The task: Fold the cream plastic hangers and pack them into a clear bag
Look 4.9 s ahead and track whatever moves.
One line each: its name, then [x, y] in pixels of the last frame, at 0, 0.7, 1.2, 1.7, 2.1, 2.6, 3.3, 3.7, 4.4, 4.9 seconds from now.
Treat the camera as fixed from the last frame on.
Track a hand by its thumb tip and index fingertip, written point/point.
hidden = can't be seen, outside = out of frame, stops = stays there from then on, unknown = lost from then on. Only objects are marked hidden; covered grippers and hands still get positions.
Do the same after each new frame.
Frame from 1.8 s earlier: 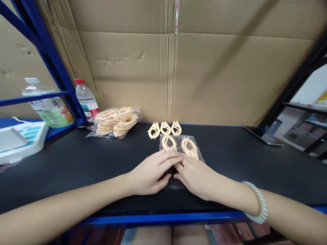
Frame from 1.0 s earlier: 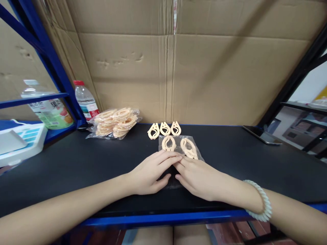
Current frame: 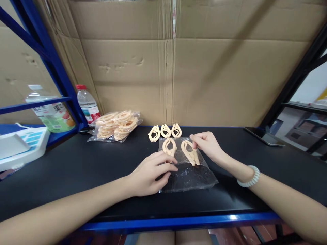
clear plastic bag: [186, 167] [185, 167] [185, 167] [184, 167] [185, 167] [185, 167] [185, 167] [178, 167] [181, 165] [185, 167]
cream folding hanger: [176, 131] [176, 131] [176, 132] [187, 132] [199, 134] [203, 131] [203, 134] [190, 165] [188, 147] [185, 150]
left hand: [169, 172]/[179, 173] [168, 172]/[178, 174] [168, 172]/[176, 176] [167, 174]/[175, 176] [167, 173]/[176, 176] [167, 170]/[178, 170] [167, 169]/[179, 165] [165, 164]/[179, 161] [165, 165]/[177, 167] [165, 170]/[175, 174]
right hand: [190, 136]/[194, 150] [192, 134]/[189, 136] [181, 131]/[171, 128] [195, 134]/[189, 130] [206, 135]/[202, 135] [208, 122]/[209, 120] [214, 124]/[212, 122] [188, 183]/[190, 187] [185, 158]/[189, 158] [186, 124]/[188, 135]

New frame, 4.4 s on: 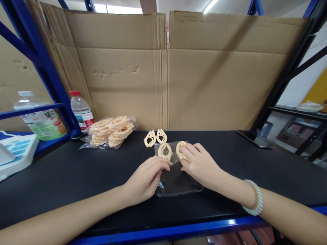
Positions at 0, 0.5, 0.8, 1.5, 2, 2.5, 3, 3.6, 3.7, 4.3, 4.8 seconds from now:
cream folding hanger: [161, 136] [161, 136] [161, 137] [169, 136] [185, 137] [176, 180] [163, 154] stops
cream folding hanger: [150, 139] [150, 139] [150, 139] [150, 139] [150, 139] [150, 139] [150, 139] [150, 140] [150, 139] [162, 136] [193, 164]
left hand: [160, 172]/[172, 173] [160, 177]/[170, 181] [160, 173]/[168, 178] [158, 175]/[166, 181] [160, 175]/[170, 179] [160, 173]/[173, 168] [158, 172]/[173, 165] [159, 175]/[171, 179] [159, 175]/[170, 179] [159, 175]/[170, 180] [160, 173]/[172, 174]
right hand: [180, 163]/[184, 163] [181, 130]/[183, 141] [164, 134]/[157, 136] [179, 135]/[175, 136] [198, 136]/[192, 134] [188, 189]/[186, 196] [169, 175]/[161, 168] [164, 138]/[151, 133] [162, 138]/[148, 134] [172, 135]/[168, 135] [211, 162]/[202, 162]

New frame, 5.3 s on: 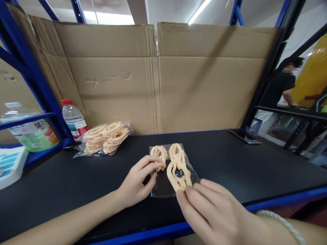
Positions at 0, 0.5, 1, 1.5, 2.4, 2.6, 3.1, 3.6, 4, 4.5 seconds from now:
clear plastic bag: [172, 171] [167, 170] [174, 169] [172, 162] [166, 160] [167, 160] [166, 159] [168, 188] [172, 201] [190, 165]
cream folding hanger: [179, 177] [174, 153] [174, 155] hidden hidden hidden hidden hidden hidden hidden
left hand: [155, 172]/[167, 166] [153, 174]/[166, 172] [155, 187]/[159, 188] [154, 173]/[151, 176] [147, 170]/[152, 172] [145, 173]/[150, 175] [151, 179]/[154, 182] [151, 236]/[150, 231] [140, 237]/outside [163, 160]/[165, 165]
right hand: [192, 204]/[180, 202] [177, 168]/[175, 168] [206, 173]/[193, 173] [198, 164]/[200, 168] [191, 162]/[181, 160] [188, 161]/[180, 161] [191, 170]/[183, 170] [205, 231]/[194, 208] [213, 223]/[208, 234] [218, 150]/[220, 155]

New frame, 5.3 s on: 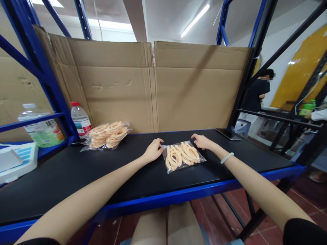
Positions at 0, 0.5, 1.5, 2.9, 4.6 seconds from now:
clear plastic bag: [182, 156] [182, 154] [208, 133] stops
left hand: [162, 148]/[164, 144] [156, 149]/[161, 144] [159, 149]/[163, 146] [128, 121]/[132, 119] [94, 129]/[89, 129]
right hand: [195, 142]/[191, 139] [164, 175]/[164, 157] [201, 138]/[199, 133] [166, 140]/[165, 142] [112, 125]/[113, 126]

